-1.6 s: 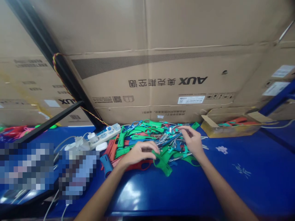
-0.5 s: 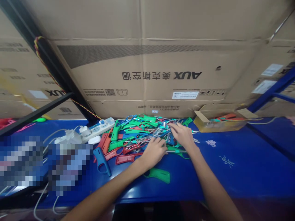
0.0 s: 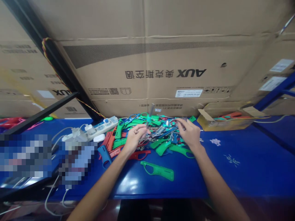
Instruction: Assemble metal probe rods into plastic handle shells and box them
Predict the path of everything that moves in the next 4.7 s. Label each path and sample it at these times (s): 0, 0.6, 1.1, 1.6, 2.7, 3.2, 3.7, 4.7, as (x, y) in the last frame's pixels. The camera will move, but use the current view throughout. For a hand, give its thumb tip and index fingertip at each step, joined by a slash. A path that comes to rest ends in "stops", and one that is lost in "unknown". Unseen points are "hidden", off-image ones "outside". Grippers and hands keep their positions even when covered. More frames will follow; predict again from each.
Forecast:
green plastic handle shell: (159, 171) (159, 171) (159, 171) (159, 171) (159, 170) (160, 163) (158, 168) (157, 170)
metal probe rod with wires: (150, 117) (132, 130) (132, 131) (137, 136) (146, 131) (152, 130) (143, 166) (125, 176)
left hand: (148, 128)/(148, 127) (150, 135)/(150, 132) (150, 136)/(152, 135) (152, 140)/(156, 148) (145, 133)/(149, 125) (146, 136)/(153, 131) (140, 171)/(144, 160) (139, 174)/(142, 169)
right hand: (180, 122)/(176, 119) (153, 138)/(151, 133) (154, 137)/(151, 135) (157, 136)/(154, 134) (158, 170)/(165, 164) (163, 162)/(164, 158) (162, 174)/(159, 168) (160, 173)/(158, 172)

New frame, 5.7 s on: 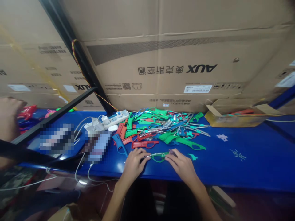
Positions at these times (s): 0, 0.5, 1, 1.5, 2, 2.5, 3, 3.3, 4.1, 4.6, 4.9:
left hand: (150, 157)/(151, 156) (148, 156)/(149, 154) (149, 158)/(151, 156) (150, 158)/(151, 156) (152, 157)/(153, 157) (151, 155)/(151, 155) (153, 153)/(155, 153) (153, 154)/(155, 152) (153, 153)/(154, 154) (155, 157)/(157, 154) (155, 157)/(160, 154)

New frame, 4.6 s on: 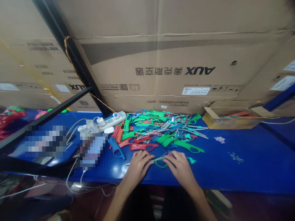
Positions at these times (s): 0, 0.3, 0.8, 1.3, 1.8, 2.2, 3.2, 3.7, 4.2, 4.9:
left hand: (153, 161)/(155, 157) (153, 161)/(158, 158) (152, 161)/(160, 158) (151, 162)/(160, 158) (152, 162)/(160, 158) stops
right hand: (165, 160)/(163, 157) (165, 160)/(163, 159) (166, 160)/(164, 159) (166, 161)/(164, 159) (166, 161)/(164, 160) (167, 157)/(167, 158) (169, 158)/(167, 161) (164, 158)/(163, 158) (161, 154)/(158, 154) (170, 162)/(168, 160)

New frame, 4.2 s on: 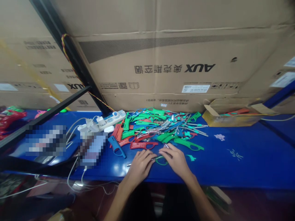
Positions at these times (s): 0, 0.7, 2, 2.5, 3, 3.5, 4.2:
green plastic handle shell: (165, 159) (168, 159) (171, 156) (171, 158) (169, 158) (164, 159) (165, 159)
metal probe rod with wires: (140, 162) (141, 162) (141, 162) (141, 160) (135, 160) stops
small teal plastic trigger: (192, 158) (192, 158) hidden (192, 158) (164, 158) (159, 159) (159, 159)
right hand: (161, 152)/(159, 152) (170, 159)/(168, 158) (181, 156)/(177, 152) (193, 159)/(194, 153) (176, 159)/(173, 157) (165, 159)/(163, 156) (166, 162)/(165, 159)

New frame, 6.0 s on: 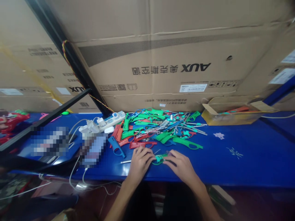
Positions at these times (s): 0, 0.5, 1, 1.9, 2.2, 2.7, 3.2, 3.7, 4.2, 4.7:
left hand: (155, 156)/(155, 158) (154, 158)/(156, 156) (156, 160)/(159, 157) (147, 153)/(149, 155) (148, 154)/(149, 155) (149, 156)/(151, 155) (148, 156)/(150, 156) (149, 155)/(150, 153) (149, 156)/(152, 155) (148, 155)/(153, 155)

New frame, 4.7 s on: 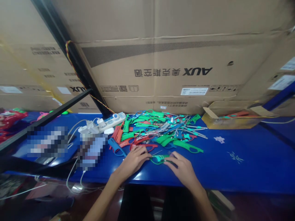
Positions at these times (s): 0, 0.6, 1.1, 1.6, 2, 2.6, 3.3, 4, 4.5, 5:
metal probe rod with wires: (136, 158) (135, 159) (135, 159) (136, 159) (137, 159) (142, 159) (145, 158) stops
left hand: (149, 158)/(153, 158) (149, 160)/(154, 159) (146, 160)/(153, 158) (148, 160)/(151, 155) (150, 160)/(152, 160) (146, 158)/(149, 154) (163, 125)/(164, 124) (162, 125)/(164, 122) (158, 126)/(161, 123) (164, 132)/(169, 130)
right hand: (165, 161)/(164, 160) (165, 162)/(164, 160) (167, 160)/(165, 160) (177, 154)/(174, 151) (177, 153)/(174, 150) (177, 152)/(173, 150) (176, 151)/(173, 150) (222, 146)/(218, 147) (214, 136)/(213, 136) (218, 136)/(216, 137)

